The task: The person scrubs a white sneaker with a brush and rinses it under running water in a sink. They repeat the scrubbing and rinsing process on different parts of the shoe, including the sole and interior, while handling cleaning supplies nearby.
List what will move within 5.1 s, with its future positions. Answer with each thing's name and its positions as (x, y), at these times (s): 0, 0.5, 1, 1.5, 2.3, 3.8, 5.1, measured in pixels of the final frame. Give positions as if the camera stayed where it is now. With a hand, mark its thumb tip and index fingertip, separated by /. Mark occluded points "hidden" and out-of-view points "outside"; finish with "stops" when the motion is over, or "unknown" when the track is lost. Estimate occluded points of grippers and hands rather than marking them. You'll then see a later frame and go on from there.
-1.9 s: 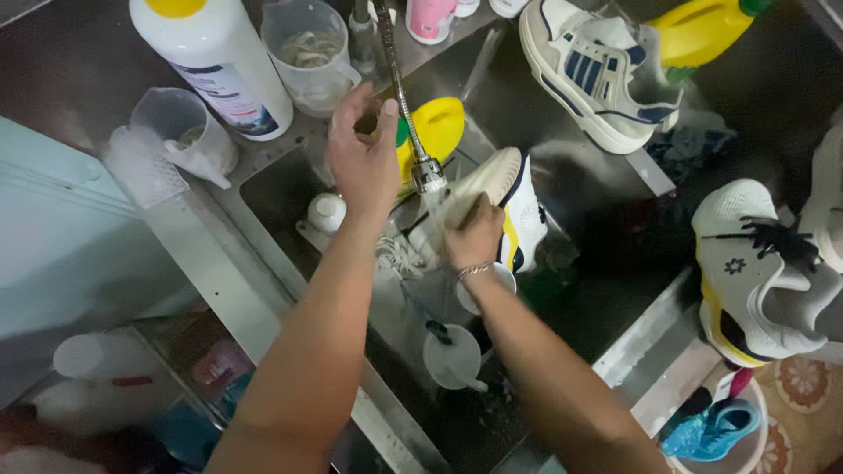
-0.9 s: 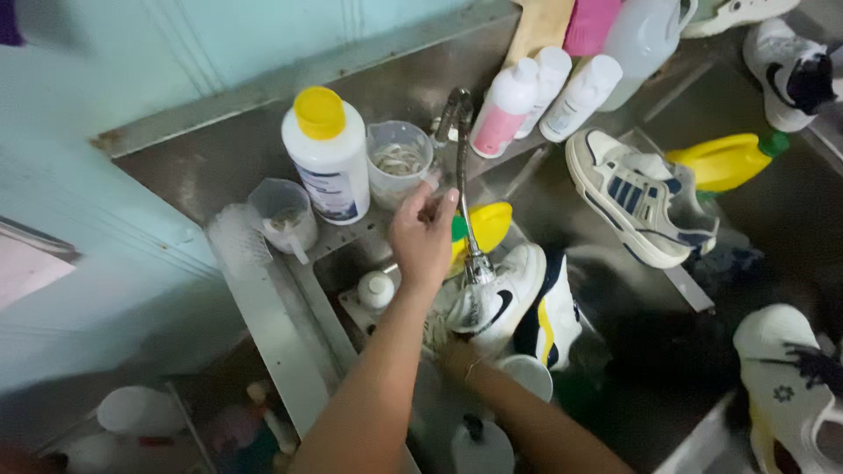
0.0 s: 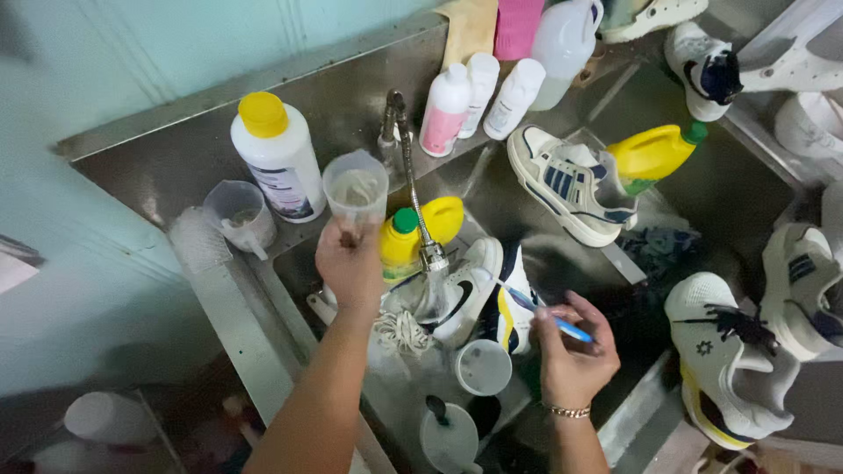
clear plastic measuring cup: (356, 192) (381, 291) (431, 332) (427, 324) (378, 279) (387, 296) (283, 277)
blue toothbrush: (547, 315) (502, 340) (462, 337) (490, 321) (541, 308) (544, 293) (455, 341)
bunch of white shoelaces: (354, 192) (380, 295) (431, 333) (432, 334) (469, 306) (443, 309) (425, 357)
left hand: (374, 219)/(366, 231) (381, 331)/(358, 353) (425, 367)/(397, 378) (424, 362)/(393, 374) (384, 311)/(370, 323) (391, 316)/(375, 324) (285, 301)/(252, 334)
right hand: (544, 316)/(566, 299) (532, 358)/(535, 345) (467, 330)/(463, 332) (515, 299)/(508, 305) (574, 293)/(566, 294) (591, 289)/(577, 286) (442, 347)/(444, 331)

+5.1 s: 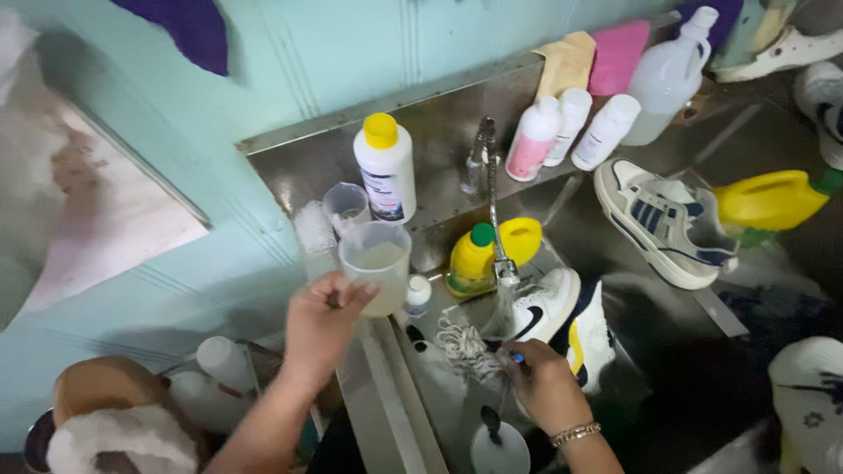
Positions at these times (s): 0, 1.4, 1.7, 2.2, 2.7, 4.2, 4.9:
clear plastic measuring cup: (375, 267) (319, 227) (358, 228) (450, 203) (441, 179) stops
blue toothbrush: (516, 357) (515, 357) (518, 356) (525, 360) (547, 331) (598, 342) (620, 348)
left hand: (373, 289)/(344, 311) (327, 222)/(294, 232) (353, 240)/(321, 259) (450, 228)/(436, 242) (455, 226)/(419, 200) (505, 323)/(506, 310) (542, 335)/(511, 322)
right hand: (503, 360)/(506, 346) (506, 362)/(507, 352) (505, 361)/(508, 349) (516, 363)/(514, 348) (546, 331)/(546, 327) (600, 340)/(608, 326) (600, 352)/(635, 330)

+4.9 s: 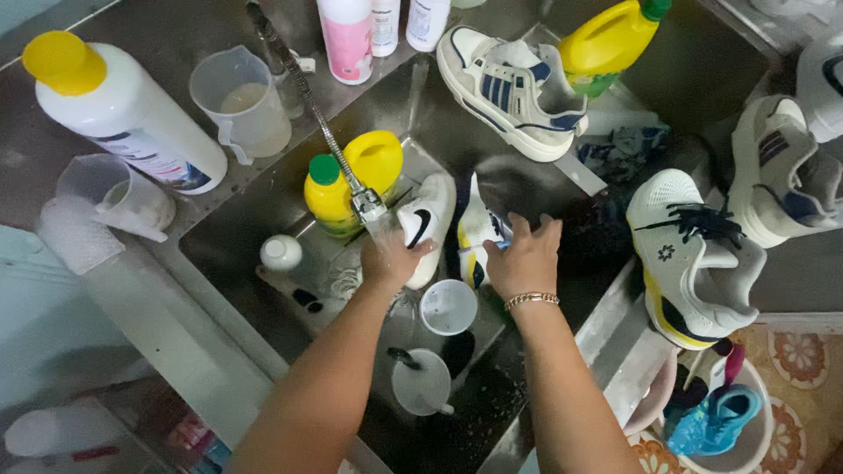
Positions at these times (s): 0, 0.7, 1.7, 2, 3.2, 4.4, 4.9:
white sneaker with black swoosh: (424, 226) (421, 249) (408, 250) (405, 251) (411, 245) stops
blue toothbrush: (502, 237) (503, 257) stops
left hand: (433, 246)/(402, 243) (417, 248)/(418, 250) (414, 235)/(410, 235) (413, 233)/(406, 239) (419, 228)/(412, 237) (417, 230)/(406, 236) (419, 234)/(415, 236)
right hand: (486, 246)/(512, 214) (429, 233)/(409, 240) (427, 232)/(408, 237) (421, 234)/(399, 240) (424, 229)/(405, 234) stops

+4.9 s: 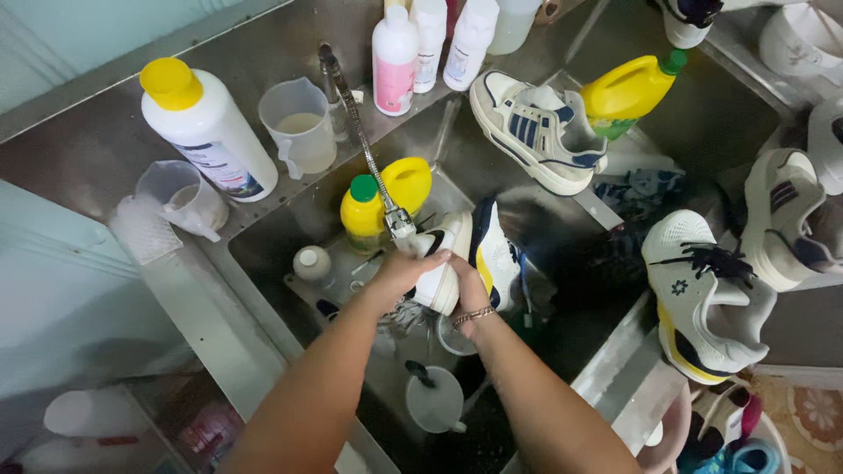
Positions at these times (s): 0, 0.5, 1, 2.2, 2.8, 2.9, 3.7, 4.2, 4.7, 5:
white sneaker with black swoosh: (441, 261) (441, 260) (442, 257) (440, 264) (447, 258) (456, 256) (511, 254) (489, 230) (463, 246) (468, 285)
left hand: (447, 255)/(441, 257) (449, 259)/(443, 253) (447, 259)/(443, 250) (450, 261)/(439, 262) (459, 265)/(434, 272) (463, 271)/(446, 266) (409, 265)/(425, 277) (416, 260)/(431, 253) (431, 259)/(427, 237) (448, 280)/(451, 250)
right hand: (450, 253)/(431, 254) (450, 253)/(433, 255) (453, 252)/(435, 250) (452, 258)/(432, 257) (458, 256)/(439, 254) (466, 258)/(449, 253) (512, 285)/(502, 263) (467, 308)/(510, 253) (449, 320)/(500, 264) (500, 301)/(474, 291)

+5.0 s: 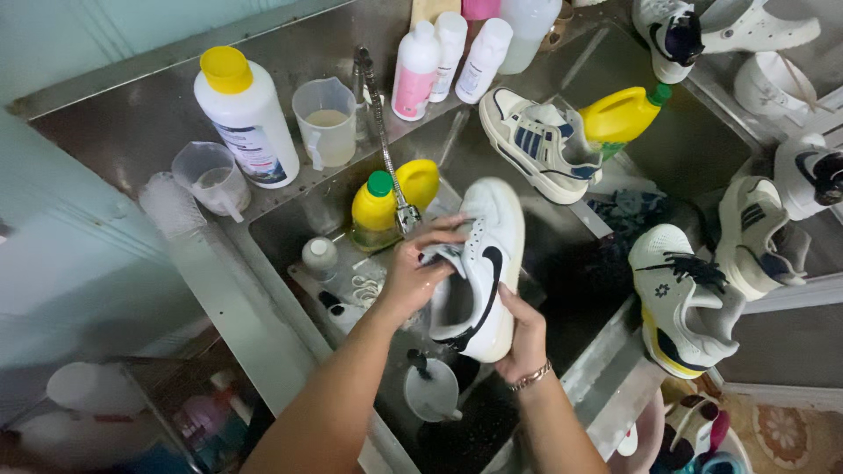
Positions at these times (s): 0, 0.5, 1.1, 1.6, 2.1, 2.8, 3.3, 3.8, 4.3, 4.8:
white sneaker with black swoosh: (477, 270) (426, 298) (432, 287) (490, 292) (481, 279) (464, 286) (430, 281) (423, 274) (420, 272) (411, 272)
black spray nozzle: hidden hidden hidden hidden hidden outside outside outside outside (597, 458)
left hand: (460, 262)/(465, 234) (434, 245)/(424, 255) (421, 246)/(434, 255) (455, 279)/(491, 291) (450, 274)/(483, 275) (433, 289)/(460, 280) (405, 289)/(421, 273) (403, 288)/(405, 269) (400, 281)/(411, 274) (387, 279)/(411, 265)
right hand: (504, 287)/(479, 278) (438, 295)/(444, 268) (448, 280)/(436, 282) (544, 355)/(558, 311) outside outside outside outside/(571, 454) outside/(594, 418) outside/(577, 423)

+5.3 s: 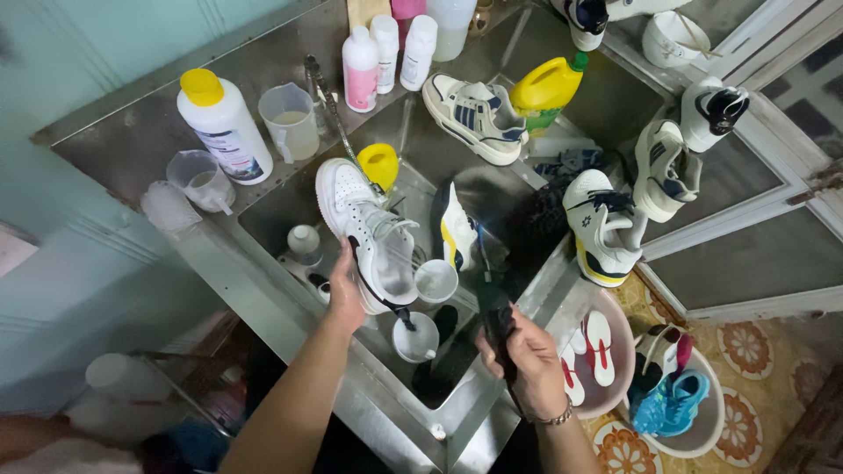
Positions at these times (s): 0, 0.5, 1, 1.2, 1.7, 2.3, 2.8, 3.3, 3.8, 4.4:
white sneaker with black swoosh: (366, 237) (369, 238) (368, 237) (368, 237) (363, 229) (377, 211) (355, 223) (362, 230) (374, 234) (384, 239)
black spray nozzle: (499, 336) (490, 328) (494, 324) (490, 324) (501, 318) (508, 347) (495, 320) (484, 335) (495, 325) (494, 326)
left hand: (342, 242)/(371, 234) (344, 241)/(370, 234) (343, 242)/(368, 234) (342, 241)/(368, 233) (346, 236)/(358, 232) (380, 247)/(333, 204) (334, 231)/(360, 222) (336, 230)/(364, 221) (347, 231)/(376, 230) (357, 233)/(387, 233)
right hand: (524, 329)/(489, 313) (515, 319)/(479, 296) (510, 320)/(477, 304) (509, 318)/(476, 301) (520, 311)/(488, 293) (524, 332)/(501, 345) (515, 323)/(481, 322) (506, 331)/(472, 318) (515, 333)/(481, 319) (511, 333)/(486, 299)

